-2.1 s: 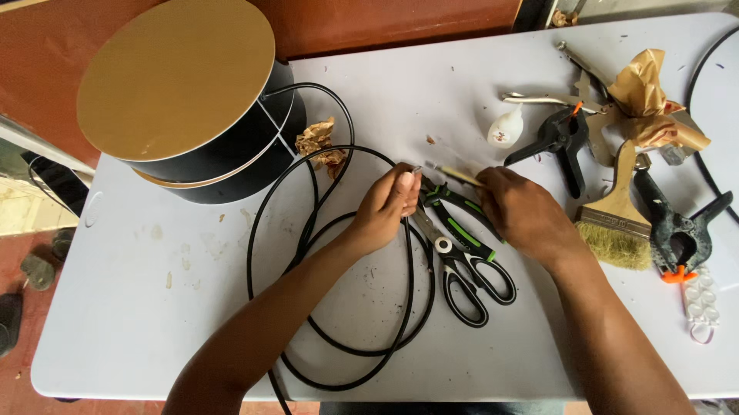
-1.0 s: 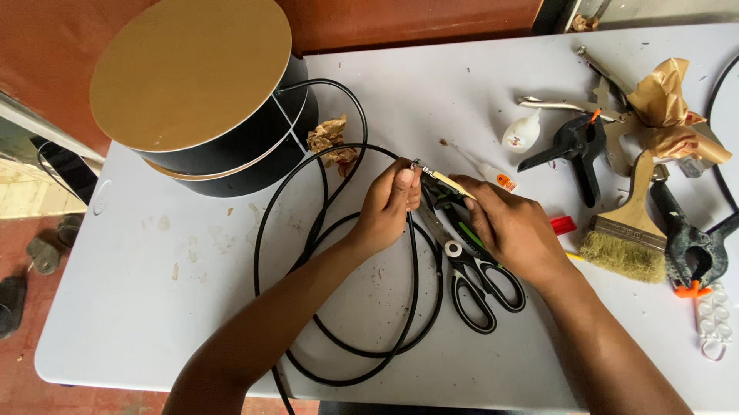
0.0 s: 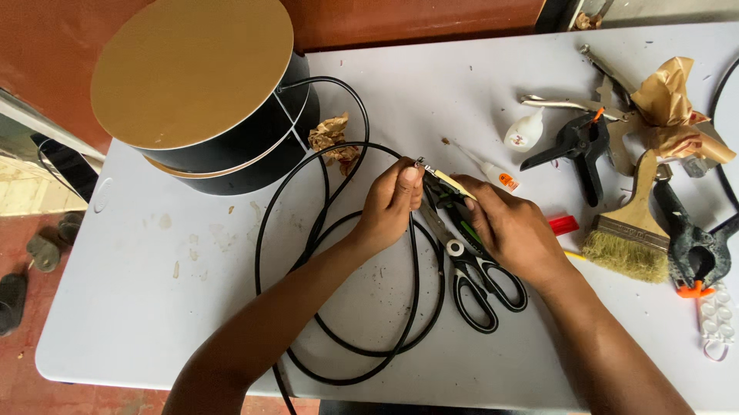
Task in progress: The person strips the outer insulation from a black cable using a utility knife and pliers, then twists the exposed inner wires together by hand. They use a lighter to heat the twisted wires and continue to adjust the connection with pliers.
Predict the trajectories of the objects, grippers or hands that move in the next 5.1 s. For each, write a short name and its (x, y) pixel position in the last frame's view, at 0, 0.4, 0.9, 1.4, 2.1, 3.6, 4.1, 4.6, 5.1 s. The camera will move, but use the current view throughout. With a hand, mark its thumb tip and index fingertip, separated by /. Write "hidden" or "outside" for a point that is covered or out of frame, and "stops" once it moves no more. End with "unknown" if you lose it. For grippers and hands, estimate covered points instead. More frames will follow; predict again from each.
black cable: (417, 274) (415, 275) (414, 274) (415, 274) (418, 277) (438, 274) (428, 275) stops
pale yellow utility knife: (457, 186) (456, 187) (457, 188) (455, 188) (470, 196) (475, 185) (494, 173) (484, 182) (476, 183)
left hand: (411, 168)/(419, 186) (418, 169)/(422, 189) (413, 166)/(418, 187) (409, 163)/(414, 183) (455, 205)/(461, 206) (456, 193)/(437, 222) (456, 200)/(442, 228) (463, 195)/(438, 226) (456, 191)/(430, 224)
right hand: (471, 202)/(455, 183) (473, 207)/(457, 192) (474, 208)/(456, 194) (470, 209)/(454, 194) (461, 209)/(462, 218) (465, 200)/(463, 214) (471, 193)/(464, 207) (468, 199)/(461, 214) (460, 199)/(457, 224)

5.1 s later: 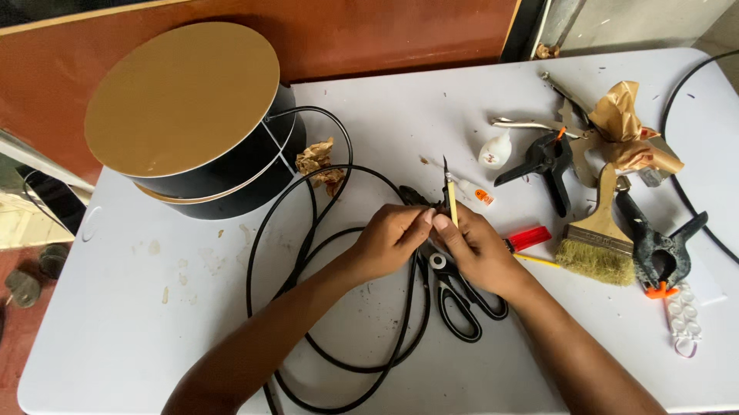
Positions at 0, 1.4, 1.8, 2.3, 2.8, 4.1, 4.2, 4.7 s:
pale yellow utility knife: (451, 201) (457, 212) (441, 234) (466, 208) (485, 208) (487, 190) (491, 190) (468, 209)
left hand: (433, 208)/(411, 239) (425, 217)/(408, 244) (426, 226)/(409, 251) (438, 216)/(410, 251) (430, 216)/(410, 248) (425, 211)/(427, 230) (424, 208)/(425, 222) (431, 225)/(431, 238)
right hand: (438, 216)/(437, 239) (436, 227)/(439, 248) (425, 236)/(432, 244) (438, 219)/(431, 236) (451, 215)/(450, 232) (457, 200)/(448, 213) (459, 198)/(452, 206) (423, 217)/(433, 230)

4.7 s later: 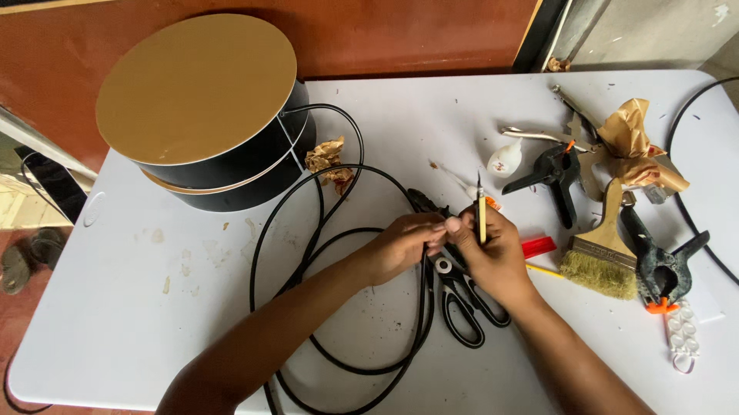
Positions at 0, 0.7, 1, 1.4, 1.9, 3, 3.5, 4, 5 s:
black cable: (421, 293) (420, 291) (419, 293) (421, 293) (420, 293) (402, 299) stops
pale yellow utility knife: (482, 214) (476, 208) (469, 208) (517, 231) stops
left hand: (442, 229)/(441, 242) (425, 200)/(420, 213) (425, 203)/(420, 216) (432, 215)/(430, 227) (432, 214)/(436, 226) (440, 217)/(438, 227) (439, 222)/(432, 228) (437, 228)/(436, 225) (439, 216)/(436, 216)
right hand: (435, 220)/(444, 233) (459, 213)/(466, 207) (475, 220)/(477, 209) (436, 237)/(441, 220) (440, 227)/(439, 219) (450, 227)/(451, 219) (457, 215)/(455, 209) (454, 225)/(449, 230) (454, 217)/(449, 222)

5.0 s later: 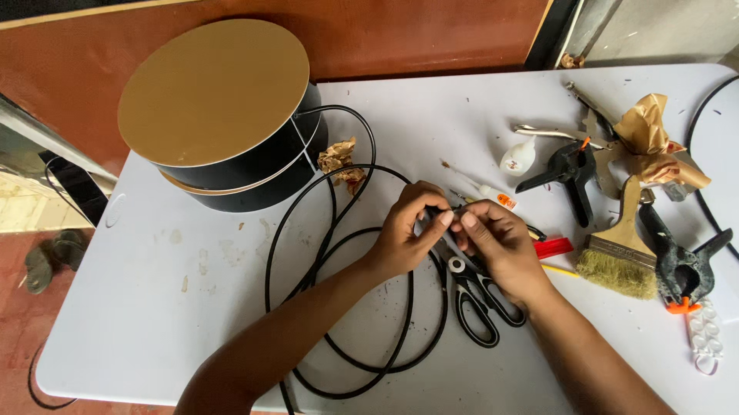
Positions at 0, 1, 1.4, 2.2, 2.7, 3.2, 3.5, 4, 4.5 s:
left hand: (449, 214)/(447, 214) (452, 218)/(447, 224) (447, 213)/(443, 209) (453, 222)/(454, 205) (460, 228)/(453, 218) (459, 235)/(460, 225) (454, 228)/(456, 218) (446, 215)/(446, 216) (452, 214)/(446, 218)
right hand: (465, 216)/(459, 221) (459, 223)/(457, 218) (455, 220)/(452, 217) (458, 225)/(454, 223) (460, 232)/(462, 233) (470, 231)/(462, 240) (474, 227)/(461, 234) (460, 217)/(456, 211) (470, 208)/(451, 229)

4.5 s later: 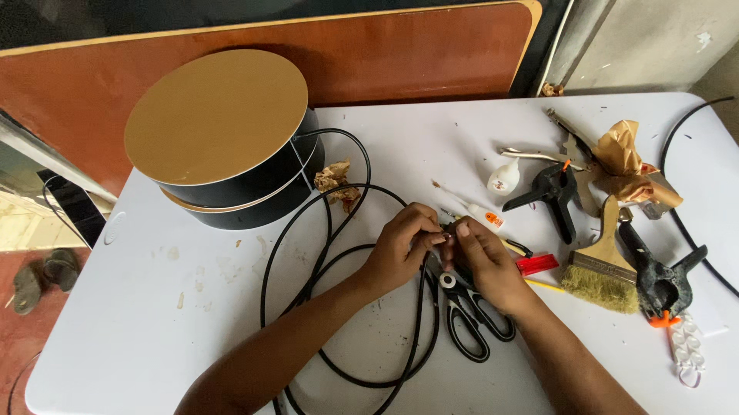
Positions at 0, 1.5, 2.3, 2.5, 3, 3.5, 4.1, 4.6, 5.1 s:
left hand: (443, 230)/(438, 234) (439, 232)/(440, 254) (442, 233)/(431, 255) (444, 240)/(433, 258) (440, 233)/(436, 233) (438, 223)/(432, 243) (433, 223)/(441, 223) (435, 225)/(449, 236) (426, 212)/(437, 242)
right hand: (461, 225)/(444, 245) (450, 242)/(451, 265) (453, 241)/(445, 250) (454, 248)/(449, 257) (453, 242)/(450, 255) (446, 244)/(444, 261) (464, 239)/(464, 243) (460, 223)/(464, 222) (454, 226)/(455, 229)

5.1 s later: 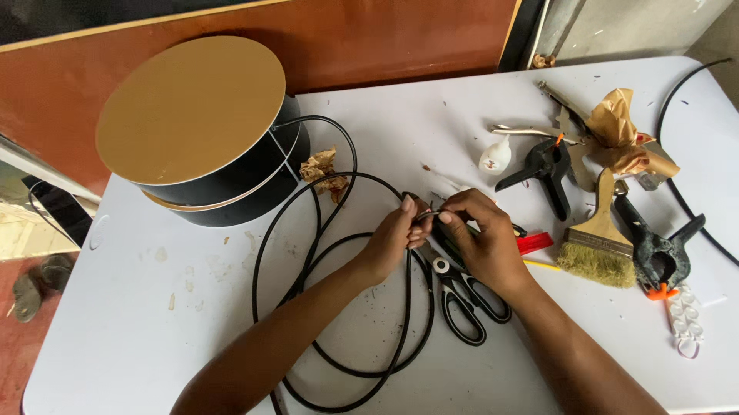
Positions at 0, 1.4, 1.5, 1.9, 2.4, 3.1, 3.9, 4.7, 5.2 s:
black cable: (408, 295) (394, 293) stops
green and black pliers: (450, 240) (457, 203) (457, 198) (437, 211) (437, 214) (447, 205) (458, 200) (460, 197) (428, 219)
left hand: (413, 199)/(426, 229) (376, 176)/(387, 192) (372, 175)/(382, 180) (369, 178)/(369, 176) (388, 185)/(388, 188) (376, 182)/(382, 174) (432, 220)/(433, 228) (384, 182)/(396, 183) (379, 182)/(385, 184)
right hand: (441, 211)/(443, 215) (451, 232)/(452, 220) (453, 228)/(450, 214) (449, 251)/(441, 227) (454, 251)/(443, 219) (445, 226)/(444, 220) (443, 221)/(451, 223) (447, 234)/(435, 203) (435, 262)/(412, 235)

